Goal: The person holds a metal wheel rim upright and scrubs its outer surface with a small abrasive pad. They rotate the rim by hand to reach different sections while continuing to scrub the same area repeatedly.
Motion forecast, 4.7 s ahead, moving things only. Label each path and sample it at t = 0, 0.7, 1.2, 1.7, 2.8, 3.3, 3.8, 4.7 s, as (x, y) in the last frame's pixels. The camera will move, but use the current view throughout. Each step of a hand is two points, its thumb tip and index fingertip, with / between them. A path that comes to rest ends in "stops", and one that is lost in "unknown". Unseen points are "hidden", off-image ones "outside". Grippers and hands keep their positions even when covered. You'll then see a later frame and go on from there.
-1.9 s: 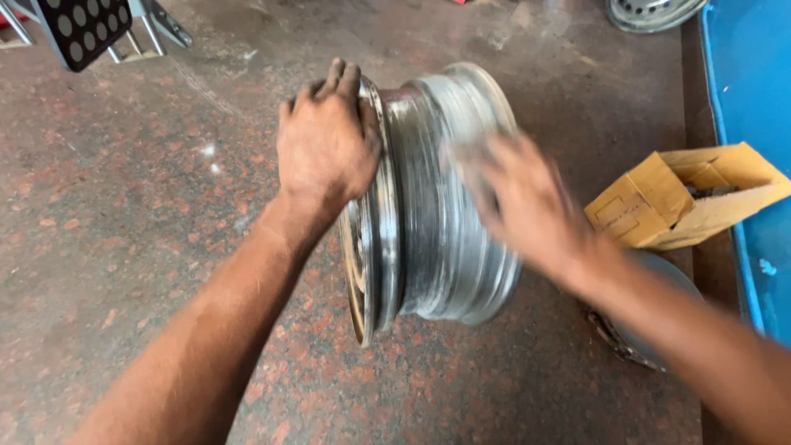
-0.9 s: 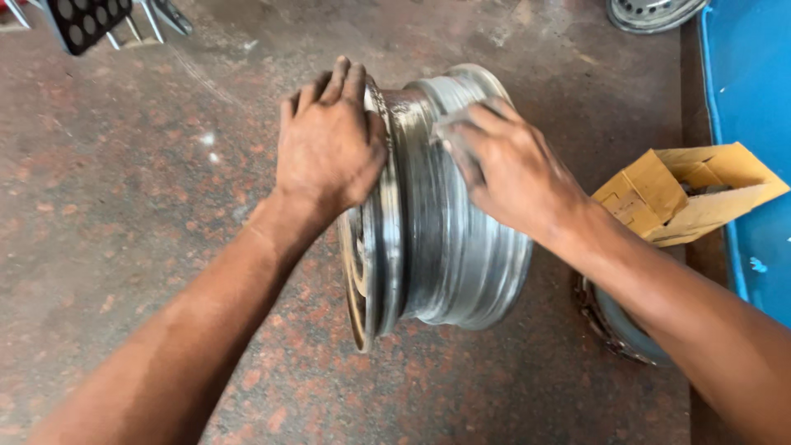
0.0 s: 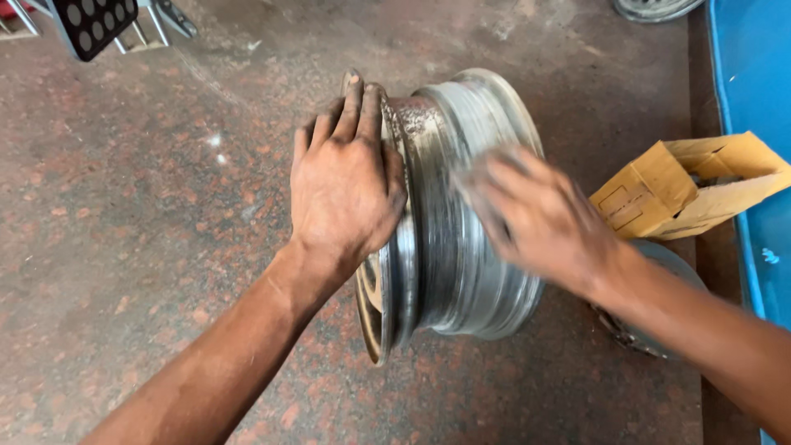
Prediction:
silver metal wheel rim: (445, 215) (442, 223) (449, 220) (449, 237) (445, 226) stops
small abrasive pad: (461, 178) (465, 169) (464, 194) (462, 166) (454, 156) (468, 198) (447, 128) (463, 172)
left hand: (386, 149)/(362, 85) (386, 164)/(363, 90) (385, 162)/(361, 100) (387, 198)/(361, 125) (383, 154)/(363, 99) stops
right hand: (481, 180)/(452, 164) (477, 183)/(453, 163) (488, 201)/(459, 187) (499, 193)/(471, 174) (495, 207)/(485, 208) (476, 197)/(455, 180) (489, 172)/(475, 174) (477, 175)/(453, 162)

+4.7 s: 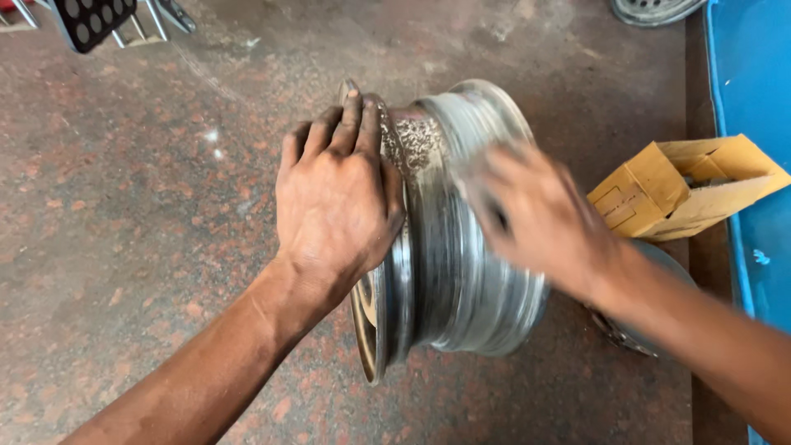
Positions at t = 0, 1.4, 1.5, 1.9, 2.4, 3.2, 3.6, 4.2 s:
silver metal wheel rim: (445, 229) (442, 221) (448, 223) (451, 226) (447, 230) (449, 240) stops
small abrasive pad: (462, 176) (457, 170) (464, 183) (472, 206) (462, 171) (460, 174) (478, 159) (467, 269)
left hand: (384, 160)/(359, 96) (373, 130)/(358, 83) (378, 137)/(361, 99) (378, 143)/(359, 89) (385, 164)/(363, 102) (391, 208)/(362, 133) (395, 185)/(353, 104) (372, 141)/(375, 140)
right hand: (476, 179)/(452, 166) (497, 206)/(466, 191) (491, 206)/(461, 192) (491, 215)/(463, 197) (493, 201)/(464, 178) (478, 196)/(456, 174) (482, 180)/(468, 160) (488, 287)/(476, 272)

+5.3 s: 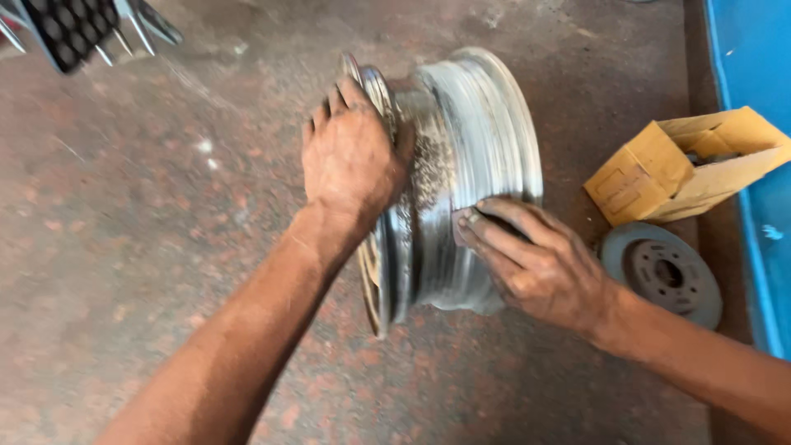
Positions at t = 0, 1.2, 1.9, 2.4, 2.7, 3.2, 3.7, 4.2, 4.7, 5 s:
small abrasive pad: (462, 226) (455, 148) (453, 140) (460, 187) (460, 170) (439, 111) (466, 140) (456, 158) (452, 119) (488, 116)
left hand: (408, 126)/(339, 75) (406, 119)/(342, 76) (408, 126)/(337, 78) (405, 127)/(335, 78) (408, 129)/(339, 80) (409, 135)/(338, 87) stops
right hand: (466, 212)/(442, 198) (486, 198)/(458, 163) (484, 186)/(454, 166) (476, 182)/(448, 157) (479, 188)/(455, 155) (463, 139)/(456, 130) (486, 176)/(471, 153) (463, 165)/(442, 134) (451, 151)/(453, 144) (481, 151)/(489, 121)

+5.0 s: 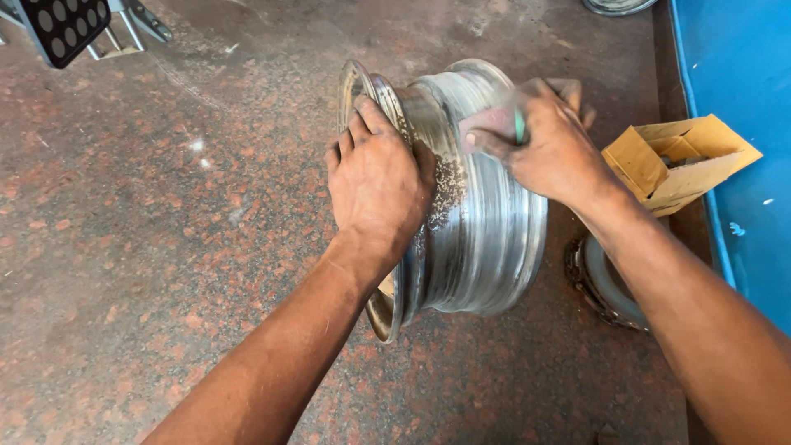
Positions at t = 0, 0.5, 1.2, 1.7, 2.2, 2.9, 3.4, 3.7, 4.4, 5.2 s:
small abrasive pad: (492, 126) (474, 123) (456, 124) (472, 157) (466, 143) (464, 131) (477, 159) (457, 125) (485, 170) (485, 160)
left hand: (421, 146)/(356, 99) (422, 149)/(356, 101) (423, 148)/(356, 98) (418, 151)/(351, 103) (419, 148)/(352, 100) (423, 153)/(355, 103) (424, 152)/(353, 102) (421, 154)/(351, 105) (423, 156)/(350, 107) (429, 158)/(364, 113)
right hand: (486, 159)/(492, 131) (491, 152)/(484, 136) (476, 147)/(451, 133) (490, 166)/(462, 153) (493, 170)/(465, 155) (480, 158)/(464, 142) (491, 170)/(468, 155) (488, 165)/(462, 143) (489, 182)/(467, 161) (486, 202)/(476, 176)

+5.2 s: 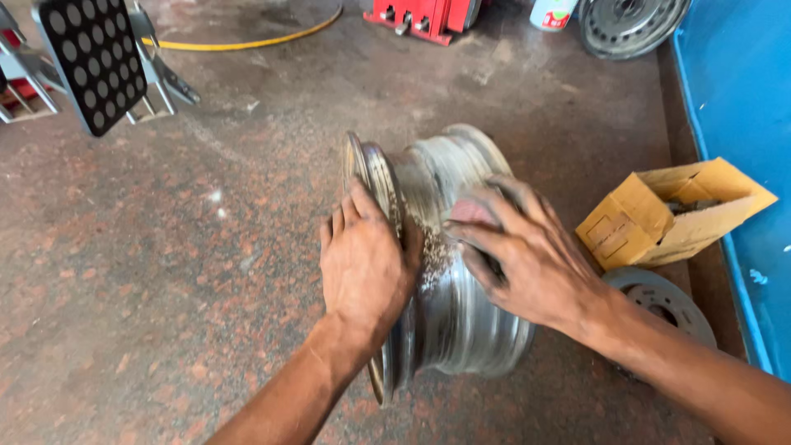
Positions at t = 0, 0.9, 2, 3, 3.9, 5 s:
small abrasive pad: (471, 215) (454, 248) (451, 194) (440, 214) (432, 186) (450, 230)
left hand: (414, 217)/(351, 177) (413, 240)/(344, 189) (396, 186)/(325, 138) (399, 194)/(330, 142) (399, 198)/(333, 147) (406, 200)/(331, 144)
right hand: (474, 256)/(462, 231) (440, 229)/(451, 221) (465, 211)/(461, 197) (460, 223)/(430, 209) (458, 207)/(433, 190) (466, 233)/(433, 222)

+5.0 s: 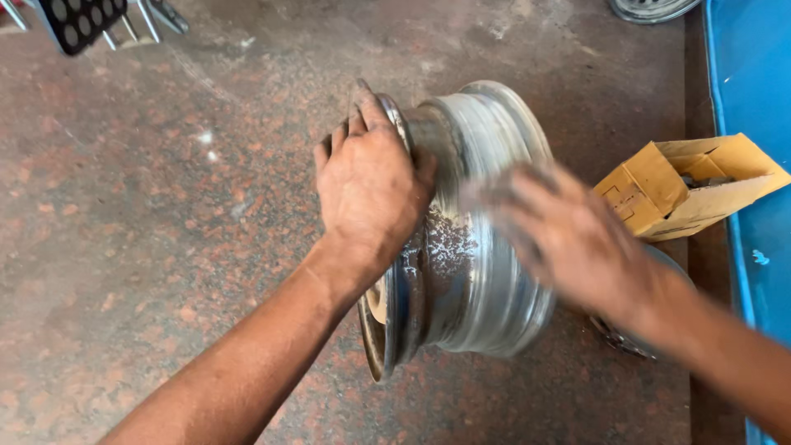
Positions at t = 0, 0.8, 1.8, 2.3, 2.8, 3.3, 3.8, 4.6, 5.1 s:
silver metal wheel rim: (454, 230) (448, 230) (445, 235) (442, 229) (426, 229) (432, 227) stops
small abrasive pad: (475, 194) (517, 109) (482, 214) (489, 169) (482, 182) (491, 185) (490, 186) (473, 137) (472, 149)
left hand: (425, 157)/(346, 83) (431, 164)/(351, 92) (432, 158)/(357, 90) (433, 164)/(351, 90) (426, 159)/(350, 96) (429, 162)/(352, 96) (427, 160)/(350, 90) (429, 159)/(349, 87) (426, 165)/(357, 98)
right hand: (492, 199)/(458, 183) (544, 111)/(528, 108) (534, 217)/(467, 198) (501, 195)/(493, 166) (462, 197)/(484, 158) (480, 193)/(491, 187) (469, 176)/(484, 166) (461, 152)/(482, 129) (465, 156)/(477, 133)

